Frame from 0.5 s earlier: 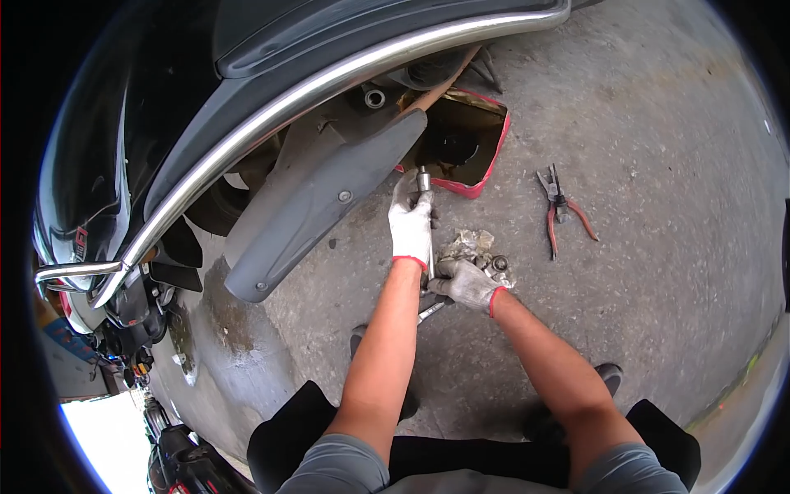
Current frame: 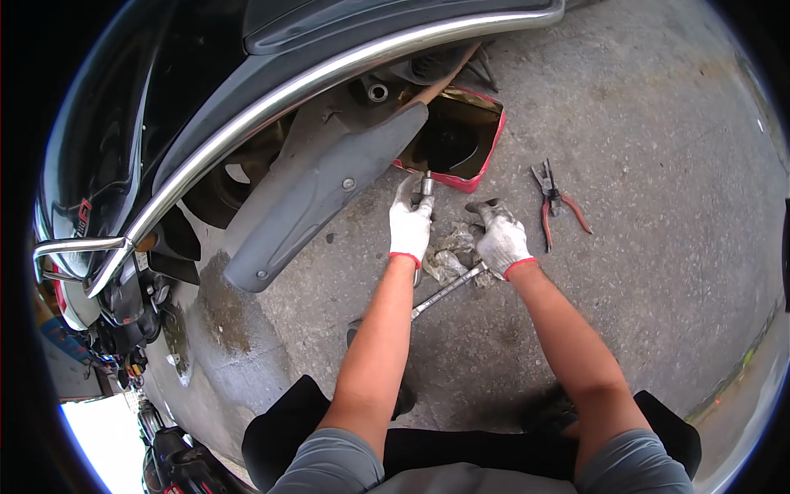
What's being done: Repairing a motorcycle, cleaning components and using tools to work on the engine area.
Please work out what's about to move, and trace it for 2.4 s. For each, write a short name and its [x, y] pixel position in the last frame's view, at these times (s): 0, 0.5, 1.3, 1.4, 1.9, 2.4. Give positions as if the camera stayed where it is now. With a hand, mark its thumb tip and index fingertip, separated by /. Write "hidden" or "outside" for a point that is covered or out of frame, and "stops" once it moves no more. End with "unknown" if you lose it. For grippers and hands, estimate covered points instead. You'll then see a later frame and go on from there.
metal socket wrench: [426, 191] [430, 207] [460, 222] [462, 221] [456, 216] [442, 217]
small dirty rag: [475, 224] [472, 204] [467, 196] [469, 195] [477, 206] [502, 194]
left hand: [431, 198]/[419, 176] [435, 218]/[419, 191] [461, 233]/[457, 204] [460, 231]/[455, 202] [457, 228]/[449, 199] [442, 225]/[437, 204]
right hand: [476, 227]/[476, 209] [480, 207]/[483, 200] [473, 196]/[469, 195] [474, 196]/[470, 196] [475, 202]/[481, 202] [500, 191]/[503, 187]

